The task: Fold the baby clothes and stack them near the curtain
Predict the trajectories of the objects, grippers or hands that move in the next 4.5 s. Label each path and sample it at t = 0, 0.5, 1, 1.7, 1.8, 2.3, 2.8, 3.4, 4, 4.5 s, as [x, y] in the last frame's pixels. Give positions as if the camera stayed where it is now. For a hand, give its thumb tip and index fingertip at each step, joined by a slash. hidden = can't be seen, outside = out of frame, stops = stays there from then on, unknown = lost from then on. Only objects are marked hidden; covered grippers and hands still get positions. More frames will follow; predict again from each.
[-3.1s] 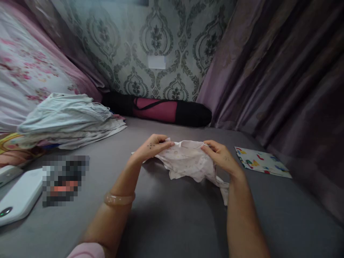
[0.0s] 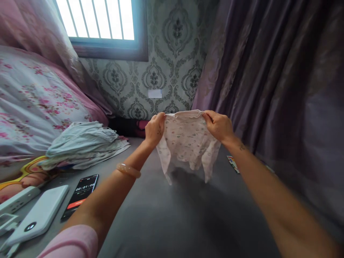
pale pink patterned baby shirt: [187, 140] [185, 160] [173, 201] [179, 191] [181, 189] [178, 186] [179, 183] [182, 179] [178, 182] [179, 182]
left hand: [164, 118]/[166, 117] [144, 129]/[154, 122] unknown
right hand: [204, 115]/[202, 116] [226, 139]/[218, 129] [198, 157]/[194, 159] [189, 159]/[192, 161] [190, 158]/[193, 159] [190, 155]/[193, 160] [212, 169]/[216, 178] [235, 172]/[229, 168] [243, 180]/[242, 178] unknown

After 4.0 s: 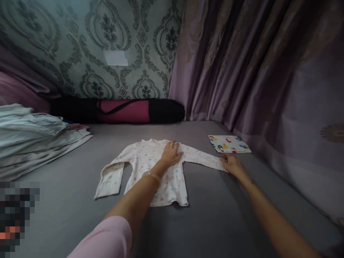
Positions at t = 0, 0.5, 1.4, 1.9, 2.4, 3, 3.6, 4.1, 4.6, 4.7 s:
pale pink patterned baby shirt: [158, 171] [158, 171] [158, 171] [158, 171] [158, 171] [161, 167] [163, 167] [164, 166] [163, 167] [163, 168]
left hand: [183, 153]/[180, 145] [186, 155]/[183, 146] [182, 155]/[182, 145] [186, 156]/[182, 146] [121, 157]/[119, 152] [110, 180]/[104, 182] [73, 167]/[81, 165] [86, 156]/[81, 159] [73, 158]/[75, 159] [73, 159]/[75, 158]

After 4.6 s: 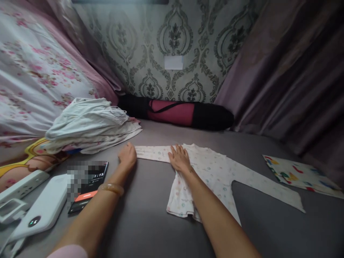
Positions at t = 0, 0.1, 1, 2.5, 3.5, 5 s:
left hand: [131, 148]/[131, 148] [131, 148]/[131, 147] [173, 195]/[167, 191] [170, 203]/[171, 201] [172, 203]/[166, 210] [174, 164]/[172, 164]
right hand: [170, 153]/[172, 146] [169, 153]/[172, 147] [236, 202]/[240, 214] [242, 221]/[234, 211] [184, 182]/[184, 167] [171, 198]/[169, 201]

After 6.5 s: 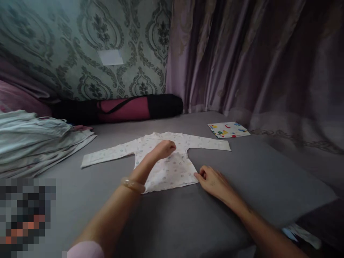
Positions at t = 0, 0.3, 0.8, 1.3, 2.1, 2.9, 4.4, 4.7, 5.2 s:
left hand: [173, 149]/[176, 152] [190, 151]/[189, 146] [188, 145]/[188, 146] [182, 151]/[183, 149] [161, 187]/[168, 173] [152, 180]/[150, 166] [143, 143]/[136, 140] [123, 149]/[115, 147] [113, 152]/[106, 149]
right hand: [197, 174]/[201, 177] [194, 174]/[195, 175] [193, 177]/[191, 181] [194, 176]/[197, 183] [183, 180]/[176, 168] [159, 163]/[158, 152] [175, 139]/[178, 135] [197, 139]/[198, 137] [209, 144]/[210, 137]

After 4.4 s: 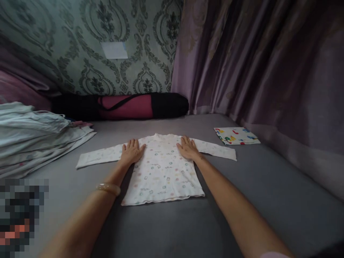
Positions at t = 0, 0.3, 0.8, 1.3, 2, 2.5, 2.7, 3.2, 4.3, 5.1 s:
left hand: [144, 145]/[137, 140] [122, 150]/[114, 147] [111, 152]/[104, 149] [166, 177]/[164, 163] [147, 208]/[155, 198] [130, 208]/[143, 201] [126, 208]/[142, 202] [125, 205]/[138, 205] [149, 192]/[155, 176] [158, 185]/[159, 172]
right hand: [178, 143]/[182, 138] [202, 145]/[203, 141] [216, 150]/[216, 142] [167, 168]/[167, 156] [196, 227]/[185, 217] [206, 198]/[195, 193] [207, 196]/[194, 191] [208, 197]/[198, 200] [176, 193]/[167, 178] [182, 178]/[176, 167]

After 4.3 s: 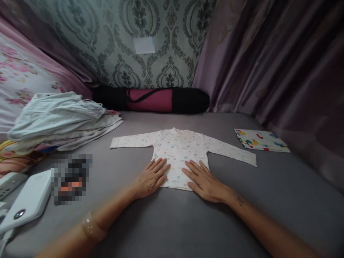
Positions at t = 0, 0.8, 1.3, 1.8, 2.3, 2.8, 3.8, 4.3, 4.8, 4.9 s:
left hand: [166, 178]/[171, 166] [174, 174]/[175, 163] [195, 144]/[197, 139] [205, 143]/[204, 136] [212, 148]/[206, 136] [215, 150]/[207, 136] [169, 129]/[172, 134] [170, 138]/[173, 136] unknown
right hand: [190, 185]/[182, 170] [197, 172]/[191, 162] [249, 153]/[250, 155] [253, 144]/[255, 143] [255, 133]/[256, 132] [240, 124]/[242, 124] [176, 129]/[179, 129] [180, 138]/[181, 132] [181, 141]/[189, 135] [187, 141]/[195, 136]

